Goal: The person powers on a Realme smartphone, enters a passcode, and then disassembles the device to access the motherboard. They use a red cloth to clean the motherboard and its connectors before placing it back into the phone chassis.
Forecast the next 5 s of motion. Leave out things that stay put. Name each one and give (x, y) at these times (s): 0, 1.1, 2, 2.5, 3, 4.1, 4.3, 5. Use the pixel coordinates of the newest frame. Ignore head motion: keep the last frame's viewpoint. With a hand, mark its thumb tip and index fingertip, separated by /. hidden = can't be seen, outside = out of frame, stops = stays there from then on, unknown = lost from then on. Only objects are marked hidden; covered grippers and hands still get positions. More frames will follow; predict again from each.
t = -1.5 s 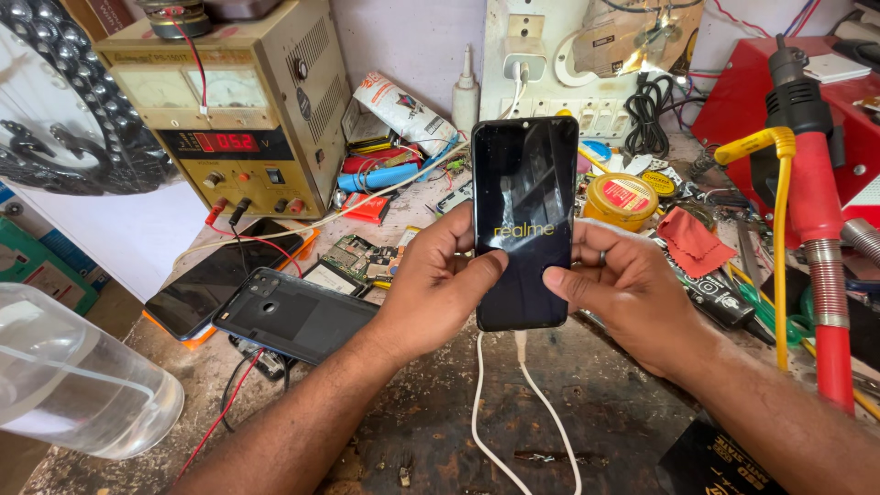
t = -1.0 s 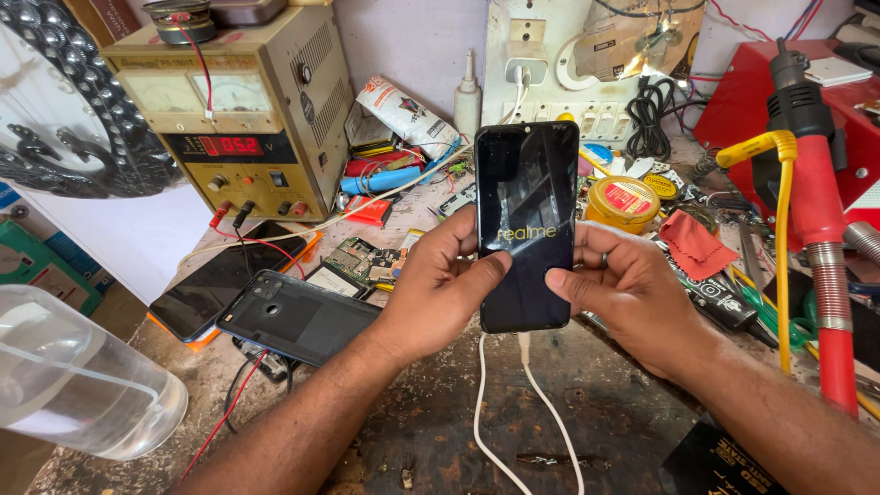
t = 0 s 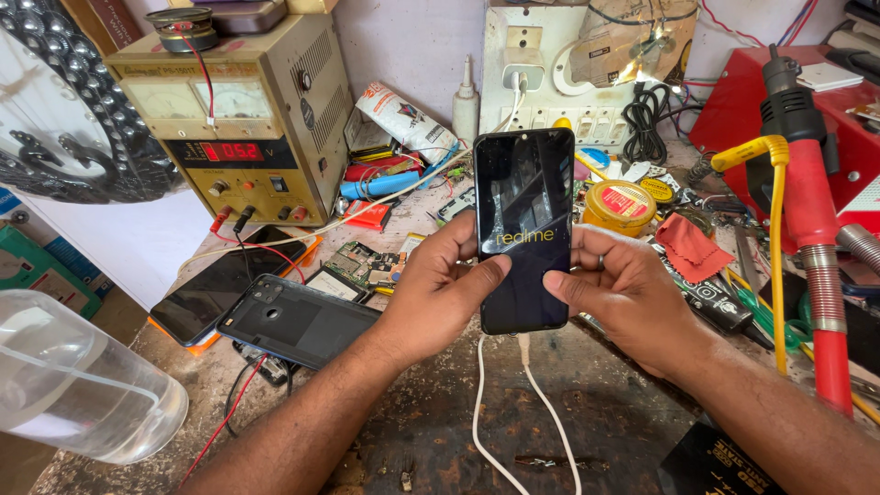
black Realme smartphone: (524, 231) (522, 232) (519, 235) (518, 234) (516, 235) (511, 238) stops
left hand: (503, 265)/(518, 220) (501, 265)/(516, 225) (498, 264)/(512, 228) (497, 264)/(511, 228) (497, 264)/(510, 233) (493, 267)/(504, 234) stops

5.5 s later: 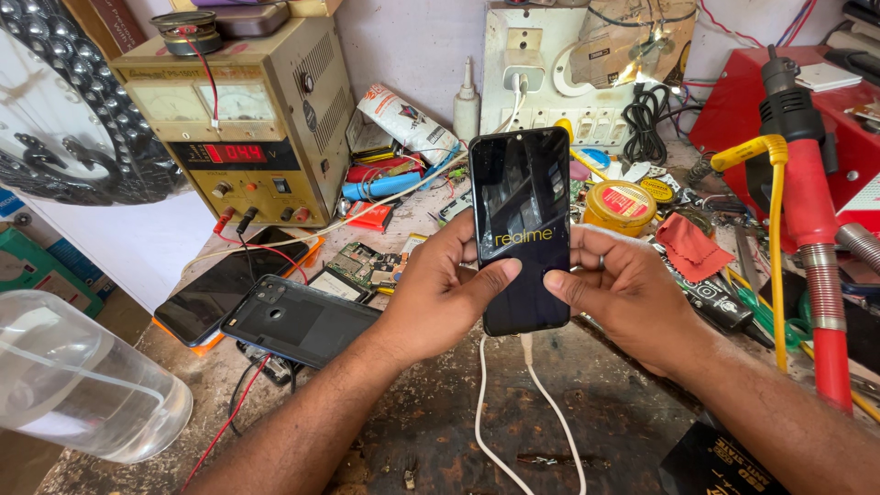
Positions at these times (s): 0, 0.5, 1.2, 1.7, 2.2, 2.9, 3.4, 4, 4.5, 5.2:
black Realme smartphone: (523, 232) (522, 232) (518, 235) (512, 238) (517, 234) (476, 241) (470, 249) (462, 247) (454, 242) (453, 239)
left hand: (513, 267)/(517, 222) (513, 265)/(517, 220) (509, 269)/(515, 227) (501, 263)/(511, 232) (441, 215)/(503, 240) (406, 234)/(517, 238) (400, 242)/(505, 256) (393, 239)/(504, 251) (384, 235)/(499, 243) (383, 230)/(502, 243)
right hand: (552, 283)/(541, 250) (551, 282)/(542, 248) (547, 284)/(539, 254) (544, 288)/(530, 253) (545, 287)/(532, 252) (516, 288)/(527, 232) (496, 319)/(464, 274) (498, 327)/(458, 287) (516, 311)/(486, 278) (528, 313)/(497, 290)

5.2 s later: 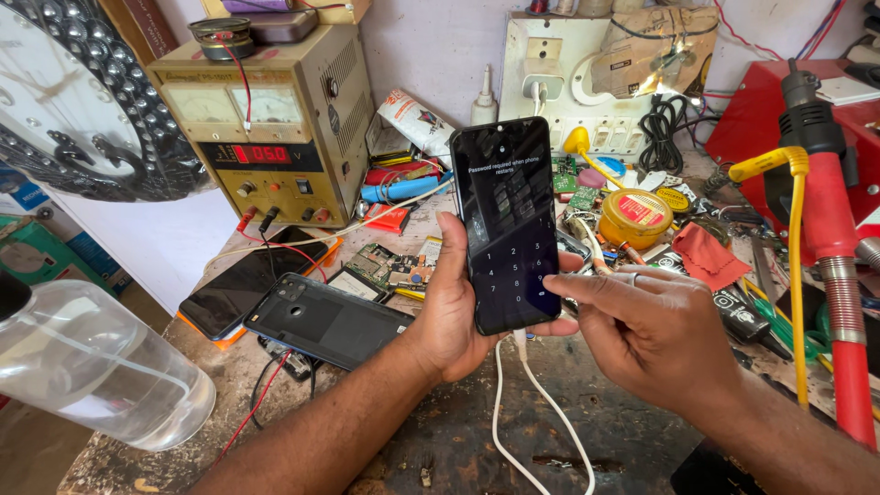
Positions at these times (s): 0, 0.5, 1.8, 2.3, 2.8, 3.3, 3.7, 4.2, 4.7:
black Realme smartphone: (509, 227) (517, 239) (510, 233) (499, 230) (487, 221) (488, 220) (482, 214) (505, 227) (502, 226)
left hand: (439, 216)/(558, 233) (448, 226)/(558, 245) (441, 220)/(550, 235) (431, 217)/(549, 236) (413, 213)/(534, 220) (414, 214)/(536, 222) (404, 209)/(529, 215) (432, 215)/(549, 228) (432, 216)/(547, 227)
right hand: (588, 305)/(557, 279) (555, 309)/(524, 267) (580, 293)/(546, 250) (580, 305)/(551, 281) (576, 315)/(544, 289) (562, 317)/(528, 290) (561, 336)/(518, 306) (537, 319)/(517, 258) (543, 329)/(509, 292)

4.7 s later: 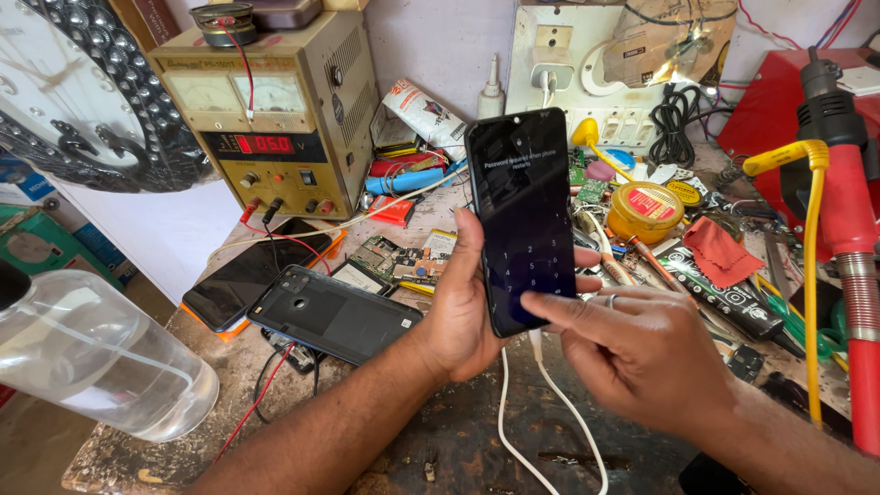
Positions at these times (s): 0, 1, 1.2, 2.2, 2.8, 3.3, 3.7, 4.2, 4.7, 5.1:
black Realme smartphone: (524, 223) (516, 215) (513, 215) (503, 203) (505, 205) (508, 209) (506, 211) (524, 222) (530, 227) (534, 230)
left hand: (452, 211)/(570, 224) (440, 207)/(562, 213) (438, 206)/(561, 214) (425, 196)/(548, 196) (427, 198)/(551, 201) (431, 200)/(554, 206) (433, 200)/(554, 205) (453, 212)/(566, 223) (460, 217)/(573, 239) (464, 219)/(576, 247)
right hand: (565, 329)/(531, 291) (586, 324)/(546, 287) (584, 323)/(547, 284) (601, 313)/(574, 293) (590, 311)/(558, 278) (589, 311)/(555, 277) (585, 309)/(553, 276) (577, 313)/(543, 268) (596, 301)/(563, 251) (576, 304)/(543, 258)

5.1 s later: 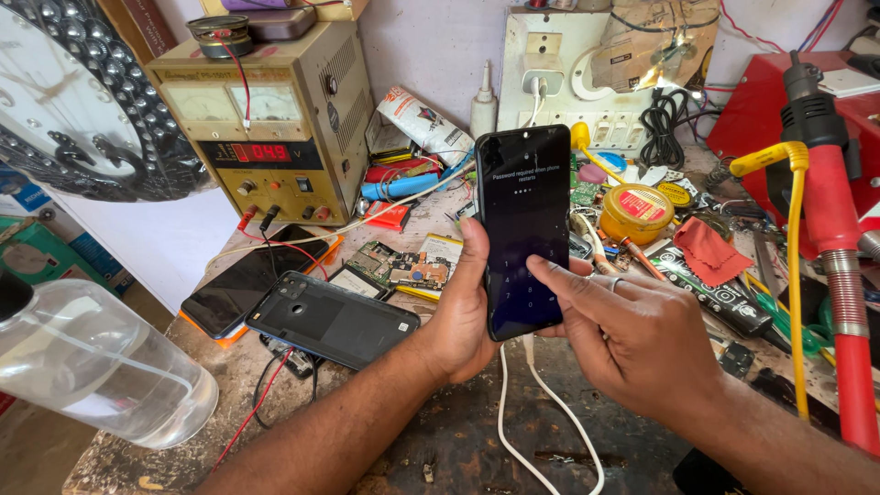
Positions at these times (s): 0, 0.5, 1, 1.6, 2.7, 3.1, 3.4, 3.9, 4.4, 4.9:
black Realme smartphone: (527, 232) (518, 233) (500, 213) (500, 208) (528, 235) (530, 236) (531, 235) (521, 234) (515, 228) (529, 232)
left hand: (460, 223)/(567, 248) (451, 219)/(563, 232) (423, 204)/(548, 213) (422, 202)/(548, 209) (461, 224)/(561, 235) (461, 224)/(566, 235) (461, 224)/(566, 235) (449, 219)/(567, 241) (441, 216)/(558, 227) (455, 220)/(566, 236)
right hand: (567, 302)/(536, 259) (544, 334)/(513, 289) (572, 332)/(538, 307) (587, 315)/(550, 279) (534, 334)/(514, 272) (532, 340)/(517, 274) (533, 339)/(518, 273) (530, 354)/(510, 309) (547, 330)/(537, 283) (570, 304)/(556, 249)

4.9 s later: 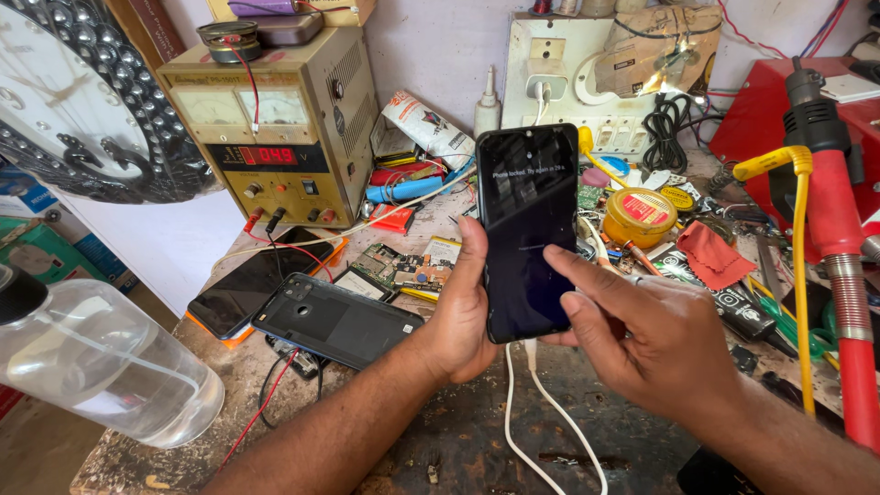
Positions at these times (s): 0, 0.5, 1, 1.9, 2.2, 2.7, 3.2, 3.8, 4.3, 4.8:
black Realme smartphone: (529, 234) (503, 215) (527, 227) (504, 211) (499, 208) (521, 227) (543, 238) (548, 228) (532, 208) (538, 175)
left hand: (459, 223)/(565, 237) (433, 206)/(552, 216) (457, 219)/(553, 229) (428, 203)/(553, 213) (422, 201)/(546, 207) (447, 212)/(558, 224) (471, 222)/(578, 242) (470, 204)/(596, 230) (521, 215)/(561, 223) (524, 221)/(532, 190)
right hand: (569, 303)/(555, 250) (575, 331)/(539, 308) (549, 317)/(547, 243) (549, 326)/(543, 299) (545, 332)/(531, 301) (565, 298)/(578, 212) (569, 312)/(576, 279) (601, 254)/(576, 247) (562, 241)/(546, 221) (567, 203)/(549, 186)

